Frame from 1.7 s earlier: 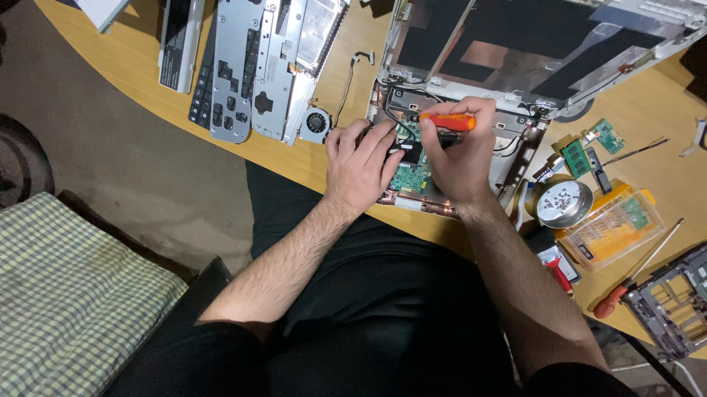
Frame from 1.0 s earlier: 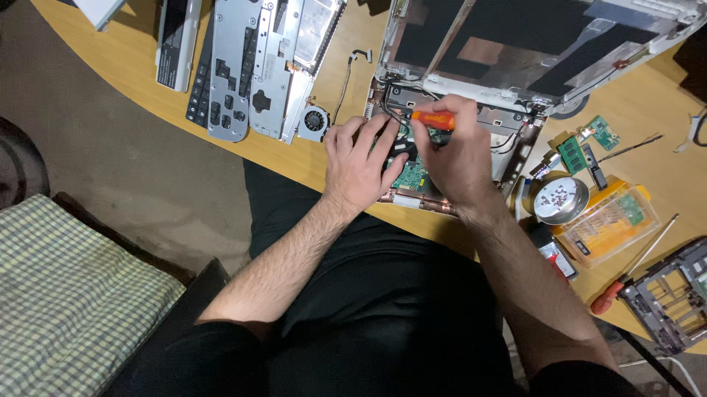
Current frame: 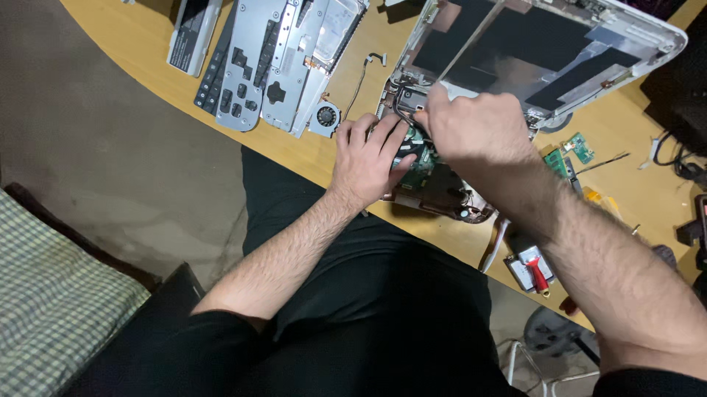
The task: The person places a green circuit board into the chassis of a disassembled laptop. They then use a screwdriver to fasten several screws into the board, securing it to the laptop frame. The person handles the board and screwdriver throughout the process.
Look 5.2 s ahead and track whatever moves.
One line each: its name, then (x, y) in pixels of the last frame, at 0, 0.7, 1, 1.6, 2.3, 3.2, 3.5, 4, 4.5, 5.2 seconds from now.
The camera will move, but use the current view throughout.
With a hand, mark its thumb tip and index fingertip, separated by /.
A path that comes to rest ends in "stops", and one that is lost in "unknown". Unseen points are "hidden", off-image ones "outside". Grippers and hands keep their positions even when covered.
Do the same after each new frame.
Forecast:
small orange-red screwdriver: hidden (421, 116) (420, 117) (420, 118) (420, 116) (420, 117) (419, 117) (461, 151) (499, 182) (454, 246)
left hand: (416, 156)/(406, 123) (414, 156)/(411, 121) (415, 154)/(407, 123) (415, 153)/(401, 130) (413, 152)/(401, 126) (415, 152)/(403, 124) (414, 151)/(403, 125) (414, 152)/(405, 125) (412, 153)/(407, 122) (419, 144)/(413, 139)
right hand: (430, 117)/(444, 120) (426, 116)/(445, 119) (424, 123)/(445, 119) (420, 122)/(442, 113) (423, 115)/(447, 115) (423, 117)/(437, 120) (422, 122)/(433, 126) (423, 114)/(437, 121) (484, 184)/(478, 172) (448, 244)/(441, 236)

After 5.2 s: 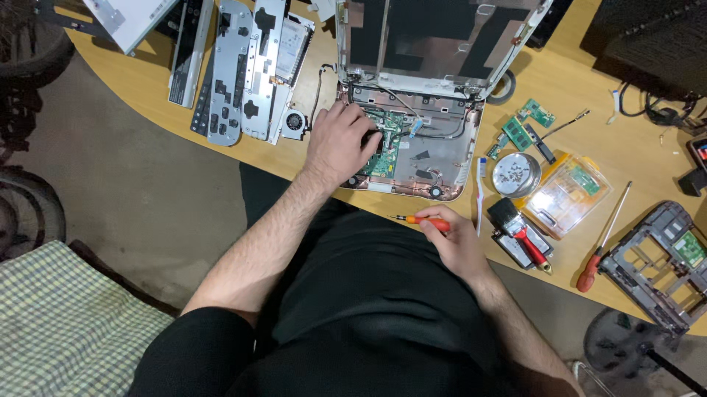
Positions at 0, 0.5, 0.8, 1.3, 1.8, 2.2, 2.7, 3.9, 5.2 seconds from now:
small orange-red screwdriver: (425, 222) (424, 220) (422, 219) (420, 218) (424, 217) (431, 211) (421, 194) (458, 227) (542, 193)
left hand: (378, 133)/(371, 130) (385, 135)/(381, 124) (384, 131)/(382, 125) (390, 118)/(392, 108) (311, 157)/(316, 158) (330, 175)/(326, 166) (331, 177)/(328, 170) (415, 219)/(418, 218) (435, 221)/(438, 210)
right hand: (420, 221)/(412, 214) (418, 221)/(413, 212) (417, 219)/(413, 211) (418, 218)/(412, 210) (421, 225)/(423, 213) (420, 219)/(433, 214) (398, 192)/(395, 173) (446, 229)/(453, 219) (535, 184)/(546, 188)

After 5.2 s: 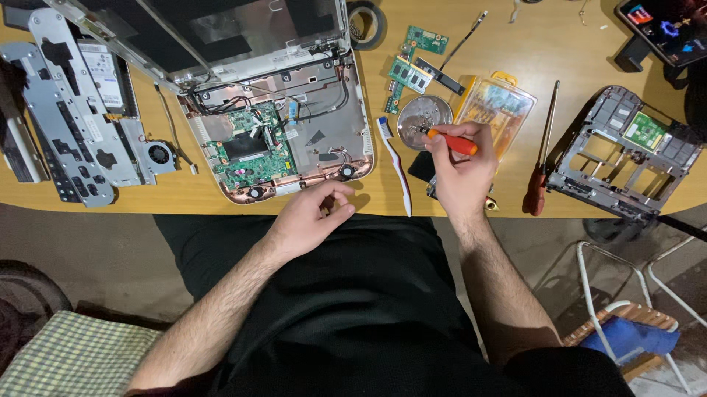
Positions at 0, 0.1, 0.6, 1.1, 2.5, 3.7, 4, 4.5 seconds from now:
small orange-red screwdriver: (451, 141) (451, 142) (453, 140) (463, 139) (411, 163) (400, 172) (396, 182) (397, 183)
tiny metal screw: hidden hidden hidden hidden (365, 172) (344, 181) (347, 185) (351, 187)
left hand: (350, 208)/(353, 193) (351, 209)/(352, 193) (349, 210)/(350, 194) (350, 211)/(351, 194) (357, 180)/(357, 162) (344, 183)/(346, 179) (347, 186)/(349, 182) (349, 188)/(351, 182)
right hand: (440, 133)/(453, 134) (439, 132)/(452, 134) (441, 131)/(453, 132) (450, 130)/(464, 131) (419, 159)/(417, 160) (393, 166)/(406, 163) (379, 180)/(402, 171) (374, 184)/(407, 169)

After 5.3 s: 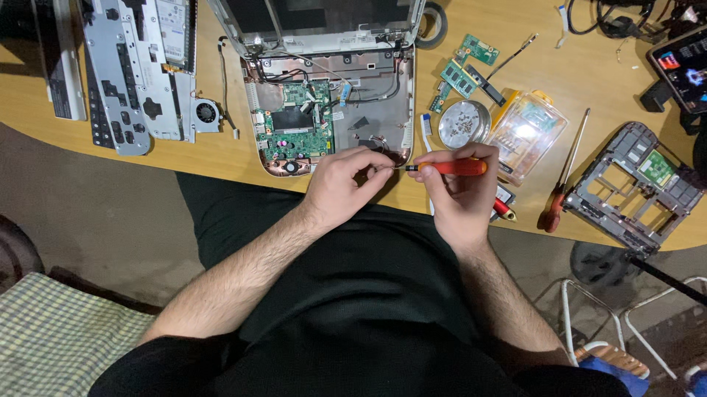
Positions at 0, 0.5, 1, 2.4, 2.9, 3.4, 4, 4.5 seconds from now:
small orange-red screwdriver: (447, 167) (446, 169) (445, 171) (441, 175) (384, 179) (302, 155) (285, 160) (283, 163)
tiny metal screw: (393, 168) (393, 170) (393, 170) (389, 176) (337, 187) hidden hidden hidden
left hand: (386, 169)/(391, 166) (386, 172)/(390, 170) (386, 172)/(391, 171) (376, 181)/(382, 172) (312, 189)/(305, 199) (273, 173)/(259, 159) (273, 169)/(262, 154) (271, 168)/(260, 154)
right hand: (425, 167)/(457, 158) (424, 169)/(455, 160) (424, 170)/(454, 161) (420, 175)/(450, 164) (363, 183)/(387, 168) (288, 163)/(302, 145) (276, 167)/(281, 152) (275, 169)/(278, 156)

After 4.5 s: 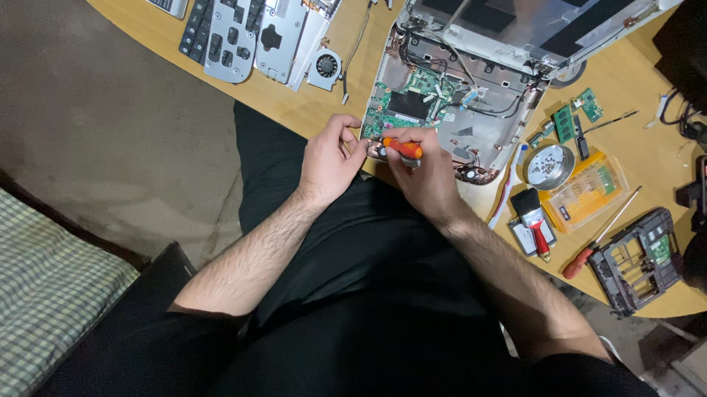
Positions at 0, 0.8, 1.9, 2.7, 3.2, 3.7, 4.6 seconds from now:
small orange-red screwdriver: (401, 147) (400, 147) (384, 145) (380, 142) (376, 139) hidden hidden
left hand: (363, 144)/(358, 126) (364, 145)/(359, 126) (371, 169)/(371, 147) (371, 171)/(369, 146) (372, 175)/(368, 145) (373, 177)/(365, 155) (374, 177)/(369, 141)
right hand: (387, 149)/(400, 138) (389, 151)/(399, 139) (374, 147)/(383, 140) (375, 141)/(388, 147) (372, 147)/(393, 149) (372, 143)/(396, 149) (382, 137)/(400, 143)

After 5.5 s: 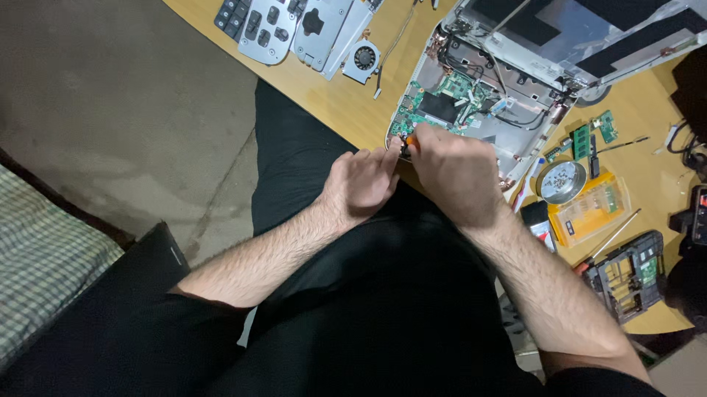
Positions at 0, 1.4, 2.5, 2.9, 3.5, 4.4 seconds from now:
small orange-red screwdriver: (410, 141) (466, 211) (466, 177) stops
left hand: (398, 174)/(394, 144) (422, 180)/(423, 173) (440, 114)/(436, 93) (446, 118)/(445, 79) (440, 94)/(459, 87) (477, 113)/(482, 91)
right hand: (406, 140)/(425, 147) (458, 209)/(454, 204) (445, 178)/(457, 144) (450, 178)/(462, 141) (450, 178)/(459, 146) (452, 174)/(466, 131)

